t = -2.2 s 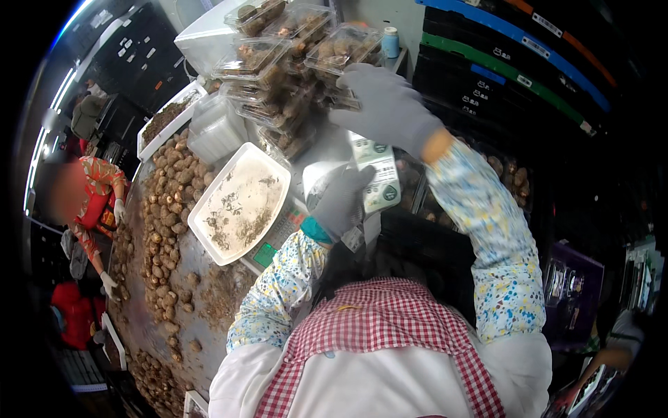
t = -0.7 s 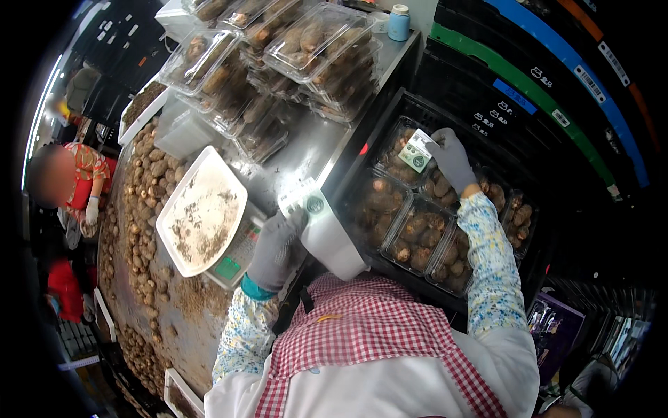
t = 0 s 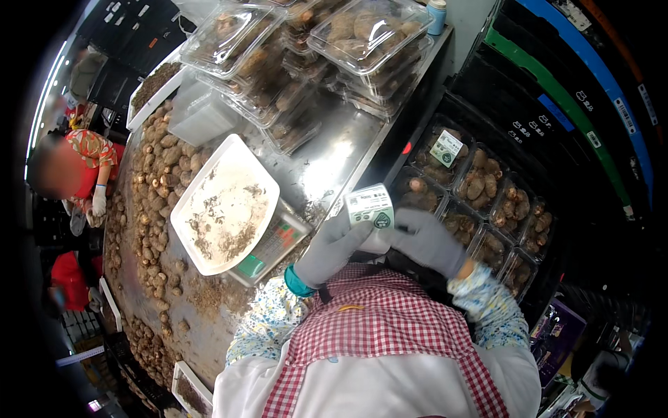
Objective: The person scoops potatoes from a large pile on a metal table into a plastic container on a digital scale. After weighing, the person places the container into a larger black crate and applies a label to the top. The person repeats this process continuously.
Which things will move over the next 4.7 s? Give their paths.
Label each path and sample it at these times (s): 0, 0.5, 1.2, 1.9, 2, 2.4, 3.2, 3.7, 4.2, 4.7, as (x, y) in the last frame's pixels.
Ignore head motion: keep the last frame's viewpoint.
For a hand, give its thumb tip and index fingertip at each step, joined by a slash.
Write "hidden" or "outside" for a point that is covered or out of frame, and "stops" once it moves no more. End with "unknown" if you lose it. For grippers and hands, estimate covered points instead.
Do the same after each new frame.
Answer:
long label backing strip: (371, 214) (367, 233) (366, 234) (357, 250) (350, 257) (351, 240) (389, 253) (388, 263) (347, 294) (415, 288)
white and green label: (371, 207) (372, 256) (370, 261) (401, 267) (414, 221) (410, 205) stops
white and green label: hidden hidden hidden hidden hidden hidden (408, 290) (409, 306) (462, 257) (456, 237)
left hand: (368, 225)/(379, 217) (367, 234)/(383, 240) (365, 246)/(378, 254) (326, 228)/(343, 227) (317, 224)/(334, 220) (341, 237)/(357, 236) (403, 268)/(416, 271) (406, 290)/(414, 294) (312, 272)/(317, 267) (418, 316)/(427, 293)
right hand: (386, 235)/(394, 238) (387, 255)/(383, 243) (383, 266)/(380, 258) (412, 267)/(415, 260) (428, 222)/(433, 214) (418, 201)/(430, 185) (418, 288)/(416, 277) (419, 306)/(420, 302) (471, 251)/(477, 244) (455, 234)/(465, 222)

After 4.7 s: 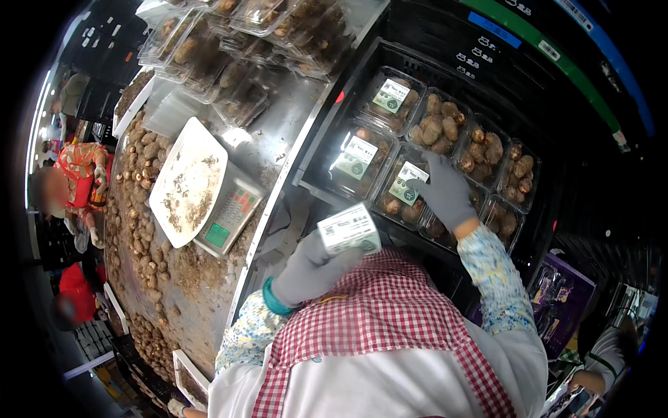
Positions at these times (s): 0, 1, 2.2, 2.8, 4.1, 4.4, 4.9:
long label backing strip: (349, 230) (355, 235) (337, 240) (349, 253) (386, 245) (398, 242) (337, 221)
white and green label: hidden hidden (356, 264) (435, 273) (457, 212) stops
white and green label: hidden hidden hidden hidden (393, 265) (446, 258) (483, 152)
left hand: (356, 262)/(365, 236) (332, 208)/(349, 206) (333, 224)/(354, 217) (326, 224)/(342, 216) (377, 237)/(395, 237) (347, 211)/(364, 203) (316, 216)/(331, 202)
right hand: (411, 181)/(422, 168) (397, 251)/(402, 245) (381, 258)/(381, 240) (455, 270)/(460, 268) (412, 264)/(411, 251) (456, 250)/(458, 244) (486, 147)/(497, 140)

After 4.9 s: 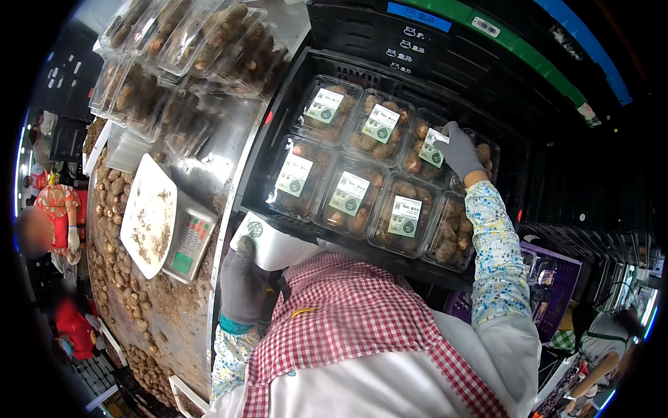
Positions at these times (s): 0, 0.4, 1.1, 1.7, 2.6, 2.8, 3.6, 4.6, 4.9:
long label backing strip: (271, 243) (297, 250) (330, 277) (321, 256) (327, 272) (331, 281) (342, 274) (202, 219) (165, 167)
white and green label: hidden (298, 253) (326, 298) (461, 236) (456, 234) stops
white and green label: hidden hidden hidden hidden (320, 298) (327, 309) (346, 293) (479, 168) (466, 175)
left hand: (248, 242)/(265, 226) (293, 268)/(304, 250) (325, 276)/(338, 272) (289, 245)/(308, 231) (320, 271)/(337, 263) (328, 278)/(344, 271) (338, 265)/(357, 266) (131, 229)/(142, 217) (97, 189)/(97, 164)
right hand: (436, 142)/(448, 132) (324, 285)/(325, 272) (342, 299)/(338, 292) (472, 229)/(476, 220) (352, 297)/(356, 279) (348, 288)/(343, 272) (364, 286)/(358, 275) (481, 162)/(492, 143) (400, 196)/(391, 170)

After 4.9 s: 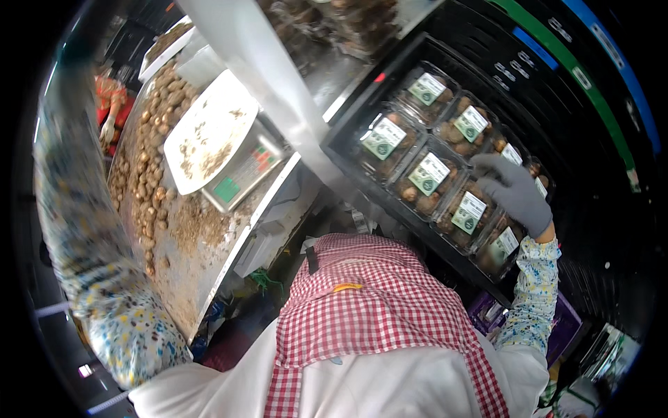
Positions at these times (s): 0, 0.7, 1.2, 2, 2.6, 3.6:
long label backing strip: (266, 78) (225, 28) (269, 61) (255, 89) hidden hidden
empty clear plastic container: (200, 57) (200, 57) (200, 57) (200, 57) (211, 53) (215, 54)
right hand: (484, 187)/(480, 164) (275, 80)/(263, 57) (320, 103)/(323, 104) (250, 95)/(262, 99) (207, 51)/(215, 50) (210, 51)/(222, 49)

